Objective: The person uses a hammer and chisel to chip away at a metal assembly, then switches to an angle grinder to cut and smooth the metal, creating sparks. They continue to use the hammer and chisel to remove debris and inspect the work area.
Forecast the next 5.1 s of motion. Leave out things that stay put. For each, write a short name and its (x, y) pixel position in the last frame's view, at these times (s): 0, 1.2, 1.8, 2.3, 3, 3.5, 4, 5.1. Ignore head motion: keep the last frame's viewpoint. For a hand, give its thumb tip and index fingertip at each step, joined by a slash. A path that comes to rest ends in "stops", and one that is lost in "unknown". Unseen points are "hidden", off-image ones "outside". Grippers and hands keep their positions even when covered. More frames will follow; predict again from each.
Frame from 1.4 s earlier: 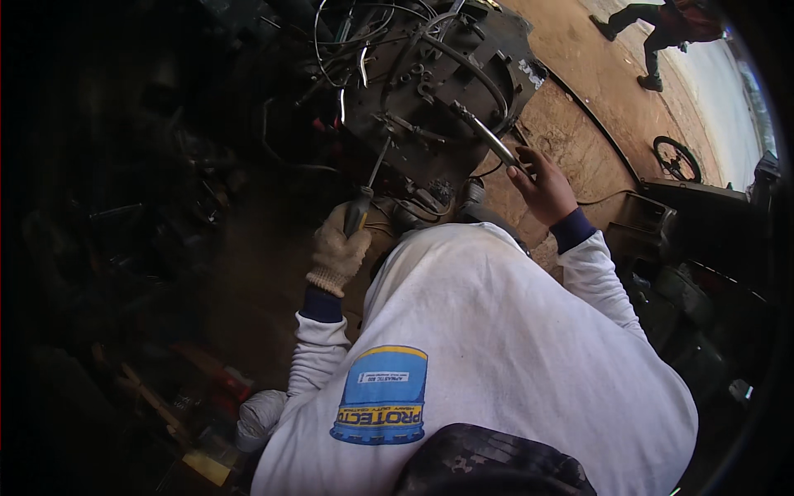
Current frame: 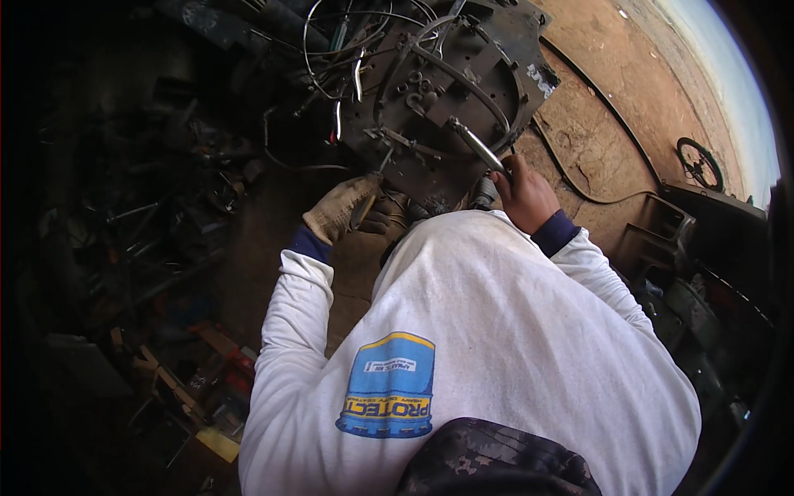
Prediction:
screwdriver with black and yellow handle: (371, 190) (375, 164) stops
shiny steel pipe lever: (481, 150) (476, 150) (477, 150) (482, 153) (473, 155) (473, 158) (465, 166) (460, 155)
left hand: (367, 168)/(384, 186) (375, 167)/(384, 186) (378, 162)/(382, 186) (382, 170)/(382, 183) (383, 189)/(376, 186) (387, 183)/(380, 187) (379, 187)/(369, 195) (381, 190)/(375, 193)
right hand: (496, 176)/(506, 167) (491, 177)/(503, 174) (490, 177)/(502, 175) (488, 182)/(486, 174) (480, 171)/(475, 176) (476, 176)/(471, 180) (476, 185)/(471, 191) (467, 177)/(467, 186)

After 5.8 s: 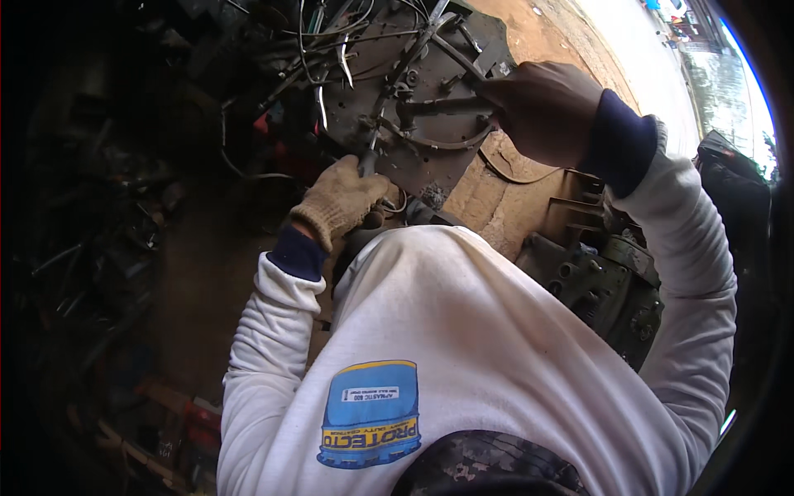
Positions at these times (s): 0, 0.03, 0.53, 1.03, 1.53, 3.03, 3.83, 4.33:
screwdriver with black and yellow handle: (370, 154) (370, 154) (372, 155) (368, 154) (369, 154) (355, 180) (389, 224) (391, 283)
shiny steel pipe lever: (457, 104) (455, 104) (429, 106) (440, 90) (435, 105) (452, 146) (464, 136) (481, 147)
left hand: (377, 198)/(377, 192) (377, 197)/(379, 192) (375, 194)/(375, 187) (378, 194)/(376, 188) (374, 195)/(372, 191) (367, 198)/(361, 183) (405, 246)/(390, 227) (413, 289)/(395, 287)
right hand: (506, 121)/(493, 107) (503, 115)/(491, 102) (488, 96)/(478, 95) (494, 94)/(484, 92) (485, 108)/(481, 106) (514, 166)/(504, 147) (500, 133)/(499, 106) (479, 124)/(474, 98)

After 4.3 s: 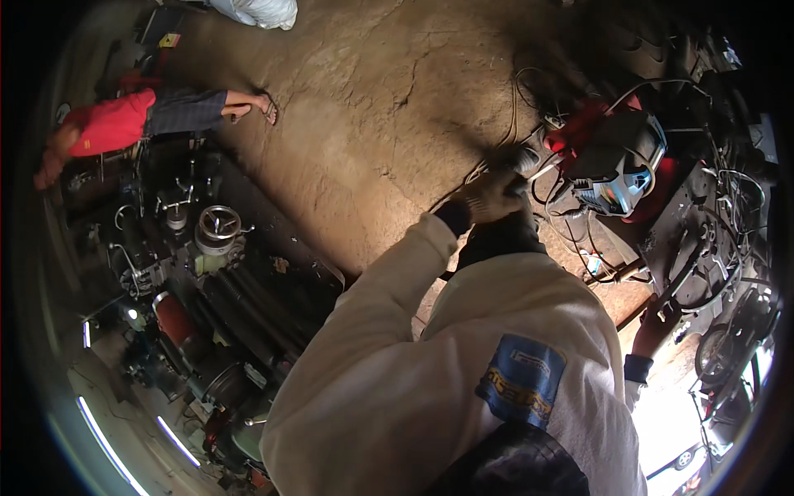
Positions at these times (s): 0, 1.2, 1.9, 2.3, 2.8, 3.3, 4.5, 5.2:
shiny steel pipe lever: (671, 291) (682, 278) stops
left hand: (520, 203)/(518, 183) (690, 274)/(696, 250) (566, 216)/(564, 188) (445, 272)/(436, 272) (389, 171)/(390, 174) (365, 158)/(365, 165) (305, 51)/(311, 60) outside
right hand: (654, 296)/(668, 296) (597, 348)/(610, 343) (671, 298)/(678, 287) (659, 266)/(668, 253) (578, 121)/(581, 112) (490, 10)/(496, 10) outside outside

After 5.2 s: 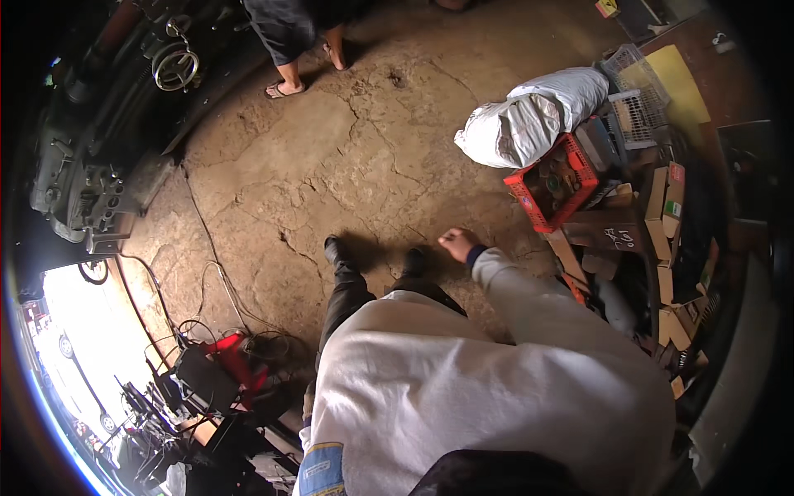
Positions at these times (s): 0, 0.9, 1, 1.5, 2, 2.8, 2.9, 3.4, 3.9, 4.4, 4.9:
left hand: (321, 385)/(323, 388) (278, 389)/(279, 380) (283, 397)/(282, 385) (297, 382)/(315, 380) (212, 355)/(222, 356) (153, 408)/(157, 415) (155, 410)/(159, 417) (155, 403)/(162, 416) (154, 355)/(163, 359) (144, 270)/(152, 264) (161, 281)/(172, 276)
right hand: (437, 240)/(444, 240) (357, 236)/(367, 233) (320, 229)/(330, 226) (286, 217)/(294, 209) (189, 208)/(196, 204) (157, 256)/(161, 251) (147, 275)/(150, 270) (135, 282)/(137, 276) (134, 309)/(136, 305) (137, 328)/(138, 325) (132, 324)/(135, 322)

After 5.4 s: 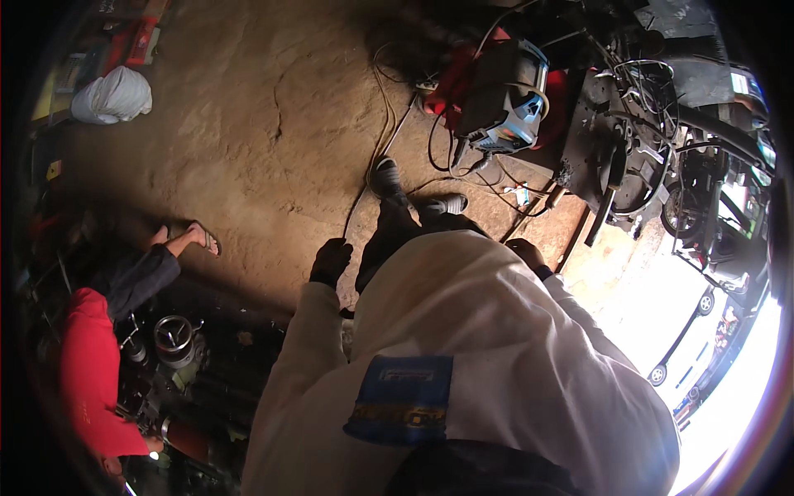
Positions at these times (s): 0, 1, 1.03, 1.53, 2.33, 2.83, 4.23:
left hand: (349, 250)/(346, 237) (340, 235)/(335, 229) (338, 233)/(333, 227) (336, 217)/(328, 209) (321, 241)/(324, 232) (247, 148)/(246, 146) (214, 8)/(216, 13)

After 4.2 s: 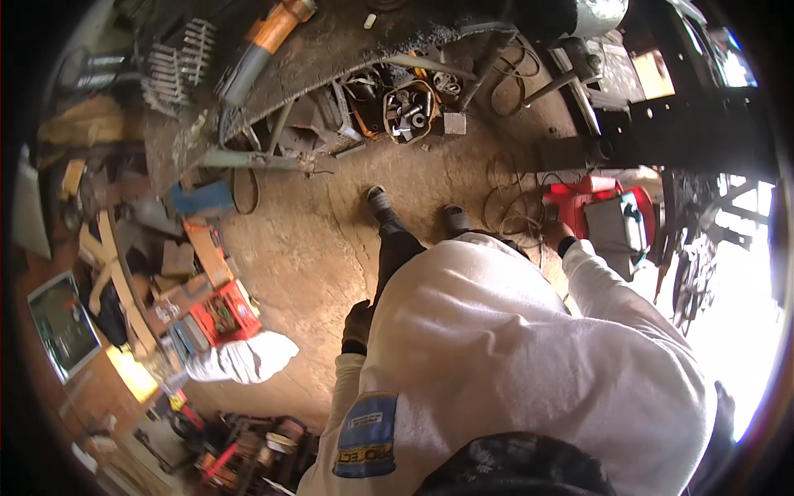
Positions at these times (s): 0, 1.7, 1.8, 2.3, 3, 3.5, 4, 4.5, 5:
left hand: (374, 303)/(370, 298) outside outside outside outside outside outside outside (442, 291)/(439, 284)
right hand: (543, 237)/(543, 234) (540, 265)/(534, 272) (546, 260)/(540, 267) (577, 211)/(569, 220) (590, 184)/(587, 185) (591, 177)/(589, 181) (593, 166)/(591, 173) (584, 178)/(581, 183) (561, 191)/(560, 189)

